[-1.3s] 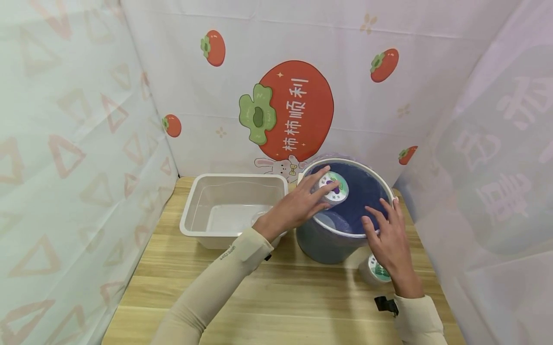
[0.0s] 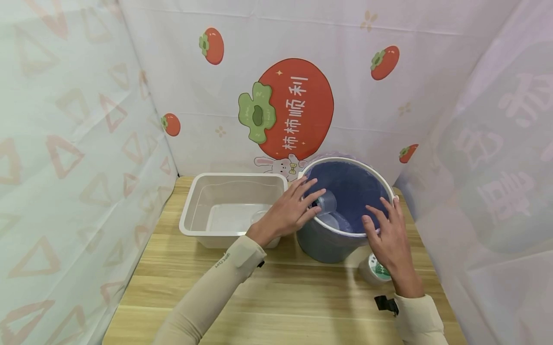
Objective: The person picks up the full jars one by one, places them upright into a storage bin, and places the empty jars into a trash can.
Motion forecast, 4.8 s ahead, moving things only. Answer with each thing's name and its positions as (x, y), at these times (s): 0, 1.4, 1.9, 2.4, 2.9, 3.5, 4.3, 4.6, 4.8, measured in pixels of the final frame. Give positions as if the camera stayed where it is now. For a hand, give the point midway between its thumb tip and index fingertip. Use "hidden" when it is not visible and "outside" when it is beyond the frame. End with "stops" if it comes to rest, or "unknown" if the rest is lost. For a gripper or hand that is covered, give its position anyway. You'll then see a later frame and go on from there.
clear plastic jar with white and green lid: (376, 268) (376, 268) (376, 268) (376, 268) (376, 267) (377, 267) (378, 264) (384, 259) (389, 255)
right hand: (368, 214) (407, 232) (402, 246) (391, 256) (384, 261) (380, 264) (380, 265) (386, 260) (389, 255)

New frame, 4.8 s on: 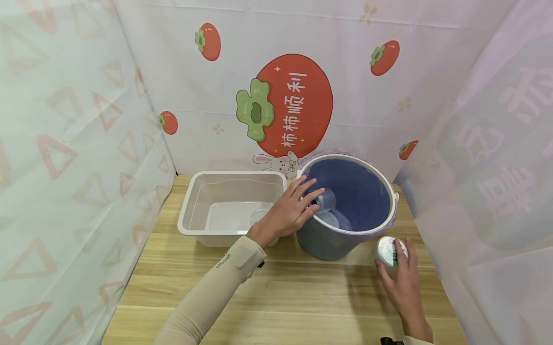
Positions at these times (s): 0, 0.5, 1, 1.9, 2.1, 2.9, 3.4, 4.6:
clear plastic jar with white and green lid: (389, 253) (400, 246) (413, 235) (415, 206) (406, 200) (358, 202) hidden hidden
right hand: (389, 253) (401, 247) (418, 233) (422, 201) (411, 194) (359, 199) (352, 198) (348, 203)

